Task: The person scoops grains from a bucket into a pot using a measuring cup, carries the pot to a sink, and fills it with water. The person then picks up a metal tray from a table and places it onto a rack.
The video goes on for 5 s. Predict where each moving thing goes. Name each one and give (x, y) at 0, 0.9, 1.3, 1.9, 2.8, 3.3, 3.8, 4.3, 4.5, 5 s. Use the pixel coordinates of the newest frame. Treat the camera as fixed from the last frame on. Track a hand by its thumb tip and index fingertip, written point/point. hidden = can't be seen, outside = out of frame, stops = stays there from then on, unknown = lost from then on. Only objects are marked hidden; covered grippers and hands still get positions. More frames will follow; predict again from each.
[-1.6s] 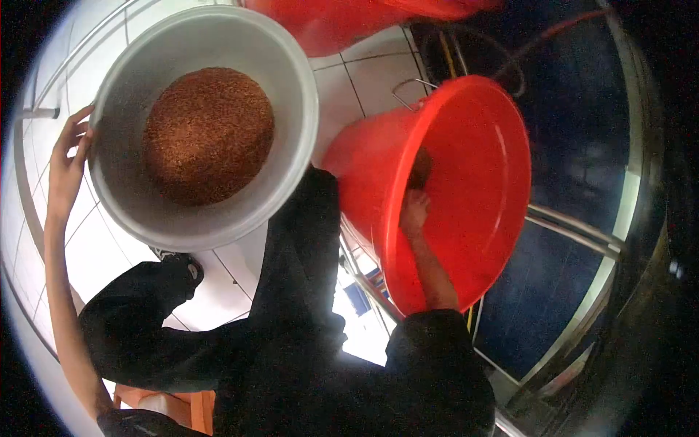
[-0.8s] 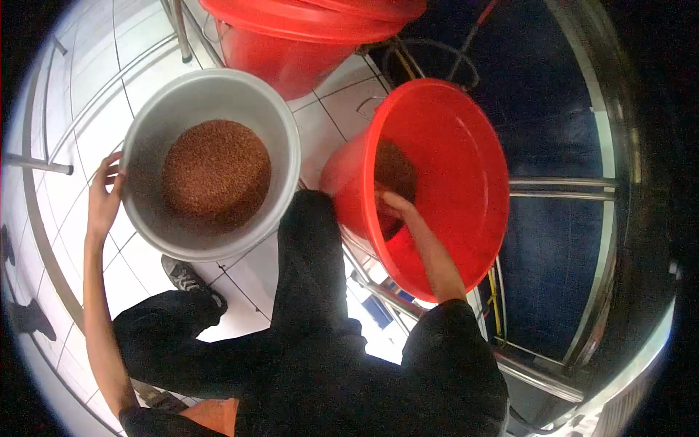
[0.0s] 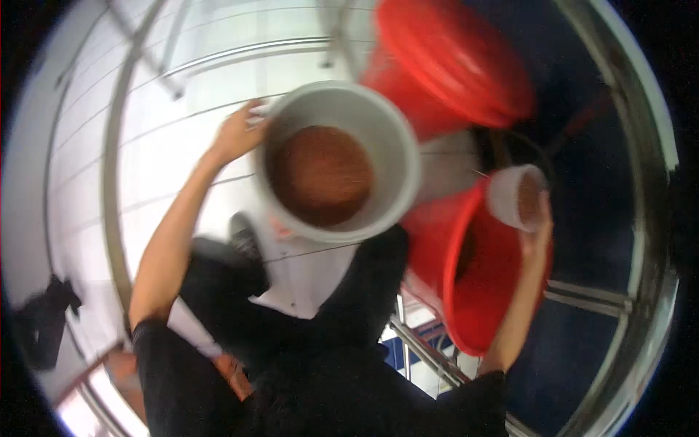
clear plastic measuring cup: (517, 198) (334, 123) (331, 139) (357, 134) (345, 123) (326, 120) (536, 196) (465, 242) (452, 252) hidden
left hand: (267, 121)/(263, 102) (265, 120)/(263, 110) (265, 120)/(263, 110) (264, 119)/(263, 110) (267, 118)/(266, 110) (268, 118)/(268, 106) (268, 100)/(272, 90) (266, 113)/(266, 103) (273, 114)/(274, 107) (273, 118)/(277, 112)
right hand: (545, 194)/(532, 186) (327, 123)/(340, 97) (324, 120)/(342, 101) (383, 106)/(368, 116) (342, 134)/(349, 100) (327, 144)/(323, 113) (549, 208)/(546, 199) (461, 241)/(473, 232) (443, 249)/(458, 244) (430, 239)/(446, 236)

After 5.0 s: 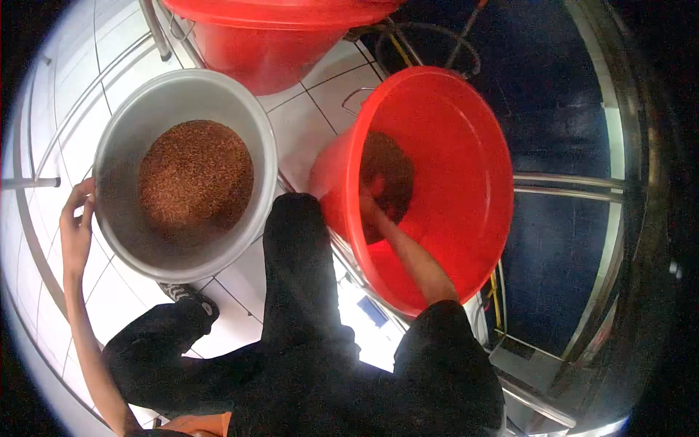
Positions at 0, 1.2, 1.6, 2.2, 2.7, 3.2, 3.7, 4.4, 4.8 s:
clear plastic measuring cup: hidden (424, 152) (266, 81) (157, 174) (158, 205) (171, 169) (180, 191) (176, 189) (167, 159)
left hand: (90, 195)/(94, 181) (77, 196)/(80, 182) (76, 194)/(79, 181) (89, 199)/(84, 185) (86, 198)/(81, 186) stops
right hand: (348, 185)/(368, 172) (440, 146)/(456, 135) (291, 54)/(319, 22) (156, 179)/(152, 145) (141, 185)/(161, 171) (155, 151)/(175, 135) (179, 197)/(175, 164) (160, 172)/(182, 150) (159, 134)/(183, 121)

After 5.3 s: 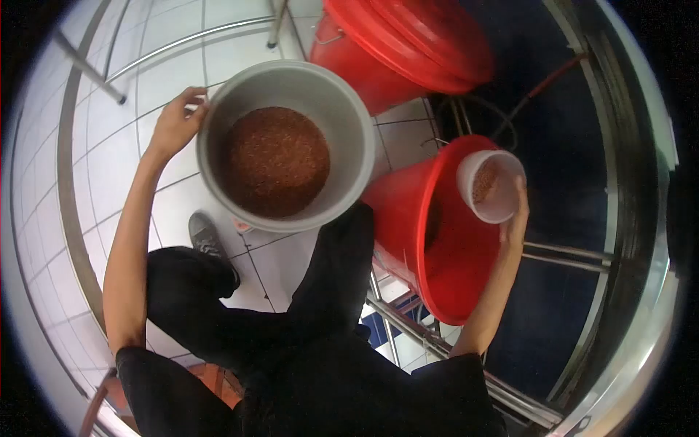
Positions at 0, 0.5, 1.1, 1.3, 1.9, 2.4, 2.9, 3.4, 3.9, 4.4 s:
clear plastic measuring cup: (490, 186) (482, 191) (465, 116) (300, 112) (237, 145) (262, 129) (384, 130) (455, 227) (434, 228) (434, 228)
red bucket lid: (428, 31) (428, 31) (428, 31) (428, 31) (428, 31) (428, 31) (428, 31) (428, 31) (428, 31) (460, 108)
left hand: (204, 106)/(204, 91) (201, 106)/(203, 93) (202, 110)/(199, 98) (205, 116)/(200, 104) (208, 117)/(204, 106) (208, 116)/(203, 104) (205, 113)/(202, 104) (208, 109)/(207, 101) (201, 113)/(201, 103) (213, 103)/(215, 96)
right hand: (521, 175)/(507, 167) (465, 197)/(486, 185) (498, 124)/(490, 116) (336, 89)/(354, 74) (246, 129)/(262, 109) (292, 101)/(295, 104) (458, 108)/(437, 100) (459, 207)/(463, 204) (476, 71)/(453, 73) (512, 192)/(511, 177)

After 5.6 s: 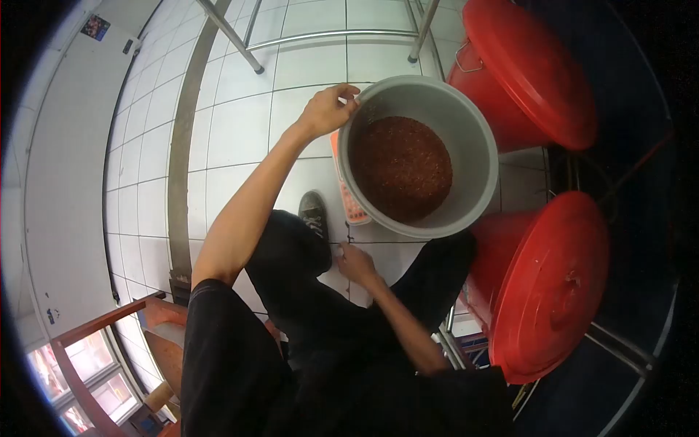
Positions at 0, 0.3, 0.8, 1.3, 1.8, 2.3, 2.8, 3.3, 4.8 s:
gray metal pot: (417, 156) (417, 156) (417, 156) (418, 157) (358, 162) hidden hidden hidden hidden
left hand: (356, 102)/(355, 94) (353, 115)/(353, 107) (353, 113)/(351, 103) (349, 103)/(342, 108) (177, 124)/(185, 147) unknown
right hand: (340, 257)/(343, 246) (353, 238)/(350, 215) (348, 236)/(350, 218) (452, 218)/(454, 216) (511, 292)/(529, 250) unknown

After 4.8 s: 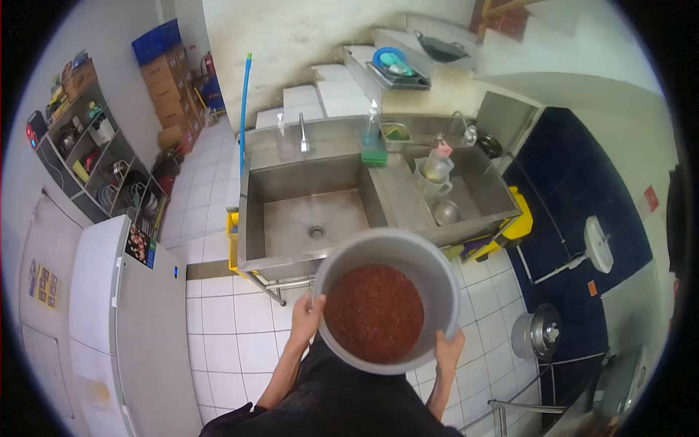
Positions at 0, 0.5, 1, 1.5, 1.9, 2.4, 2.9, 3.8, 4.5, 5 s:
gray metal pot: (384, 300) (337, 187) (324, 198) (311, 221) stops
gooseneck sink faucet: (303, 133) (303, 133) (303, 133) (303, 133) (303, 139) (301, 132) (308, 120) hidden hidden hidden
left hand: (321, 298)/(322, 299) (289, 201)/(291, 207) (289, 200)/(284, 209) (276, 219)/(271, 220) (320, 138)/(318, 133) (315, 135)/(316, 140) (309, 131)/(310, 133) (375, 223)/(368, 214) (441, 329)/(435, 327) (505, 382)/(501, 381)
right hand: (440, 335)/(443, 325) (381, 190)/(384, 186) (356, 207)/(360, 207) (343, 230)/(350, 231) (390, 216)/(389, 220) (406, 326)/(406, 329) (427, 279)/(424, 281) (400, 379)/(396, 379) (398, 411)/(393, 409) (424, 433)/(421, 429)

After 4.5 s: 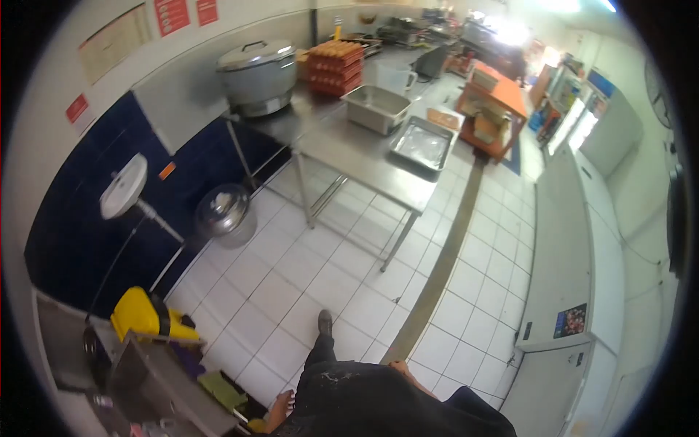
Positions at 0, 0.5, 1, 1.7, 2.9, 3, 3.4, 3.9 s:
shallow metal tray: (423, 145) (423, 145) (423, 145) (423, 145) (446, 209) (449, 244) (464, 373) outside
left hand: (293, 388)/(295, 393) (297, 268)/(297, 273) (362, 227)/(362, 230) (387, 113)/(381, 113) (494, 312)/(494, 314) (502, 316)/(500, 316) (523, 367)/(520, 364) (521, 410)/(518, 406)
right hand: (391, 364)/(391, 365) (397, 329)/(394, 332) (427, 332)/(423, 335) (454, 165)/(453, 171) (485, 182)/(481, 182) (487, 209)/(485, 209) (487, 353)/(486, 354) outside

